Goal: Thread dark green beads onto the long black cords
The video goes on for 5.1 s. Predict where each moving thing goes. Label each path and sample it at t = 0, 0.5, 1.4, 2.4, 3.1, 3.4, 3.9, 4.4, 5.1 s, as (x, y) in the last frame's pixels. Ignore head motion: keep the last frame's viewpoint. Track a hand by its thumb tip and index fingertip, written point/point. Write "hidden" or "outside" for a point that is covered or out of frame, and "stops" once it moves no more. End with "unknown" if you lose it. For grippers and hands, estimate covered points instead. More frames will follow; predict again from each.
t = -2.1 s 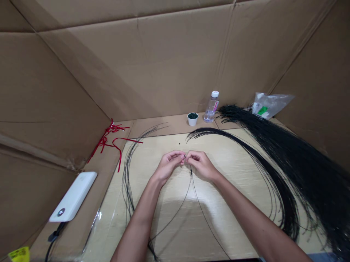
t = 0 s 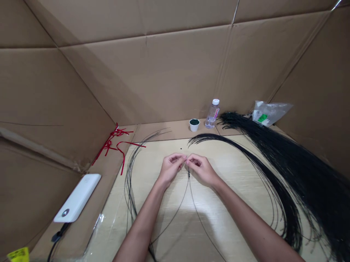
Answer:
dark green bead: (181, 148) (181, 149) (183, 153) (186, 155) stops
left hand: (187, 157)/(186, 158) (180, 150)/(183, 152) (183, 152)/(183, 154) (187, 156)/(187, 154) stops

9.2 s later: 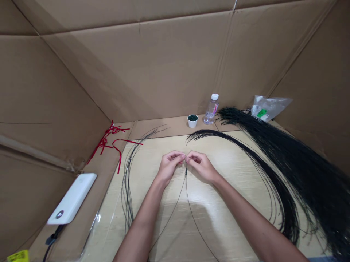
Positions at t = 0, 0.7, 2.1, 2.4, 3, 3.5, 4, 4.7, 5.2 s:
pair of black cords with beads: (186, 175) (185, 173) (188, 175) (188, 176) (186, 175) (183, 172) (185, 174) (171, 167) (169, 170)
left hand: (186, 156)/(184, 157) (185, 154)/(184, 156) (189, 158)/(189, 155) (185, 160)/(188, 161) (186, 160)/(189, 162) (185, 157)/(187, 154) (189, 173)/(185, 176) (175, 158)/(168, 163) (170, 155)/(167, 162)
right hand: (185, 159)/(187, 164) (185, 159)/(187, 164) (186, 159)/(190, 164) (187, 164)/(190, 166) (186, 161)/(189, 165) (186, 157)/(188, 162) (184, 156)/(186, 159) (172, 184)/(169, 199) (171, 197)/(165, 213)

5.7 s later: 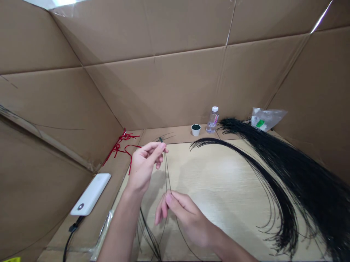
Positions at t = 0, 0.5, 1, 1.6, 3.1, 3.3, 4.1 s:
pair of black cords with beads: (166, 167) (147, 187) (122, 180) (114, 172) (277, 164) (299, 154) hidden
left hand: (168, 145)/(167, 148) (125, 130)/(124, 133) (90, 128)/(87, 129) (53, 130)/(51, 132) (212, 112)/(211, 113) (235, 110)/(233, 113) (140, 169)/(131, 168)
right hand: (166, 193)/(166, 219) (174, 249)/outside (173, 261)/outside (195, 226)/(198, 240) unknown

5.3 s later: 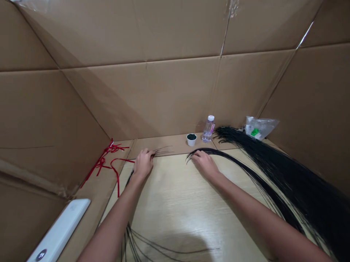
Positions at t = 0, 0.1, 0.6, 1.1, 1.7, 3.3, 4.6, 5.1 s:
single long black cord: hidden hidden (238, 151) (262, 137) (264, 141) (316, 114) (202, 217) (204, 217)
single thin dark cord: hidden hidden hidden (132, 189) (134, 187) (110, 161) (191, 231) (192, 230)
left hand: (151, 156)/(155, 155) (152, 157)/(154, 157) (151, 155)/(151, 156) (145, 142)/(146, 142) (151, 144)/(152, 146) (140, 75)/(157, 103) (199, 184)/(198, 183) (204, 178)/(202, 183)
right hand: (195, 160)/(192, 161) (195, 160)/(192, 161) (201, 140)/(198, 142) (221, 102)/(220, 105) (216, 107)/(217, 111) unknown

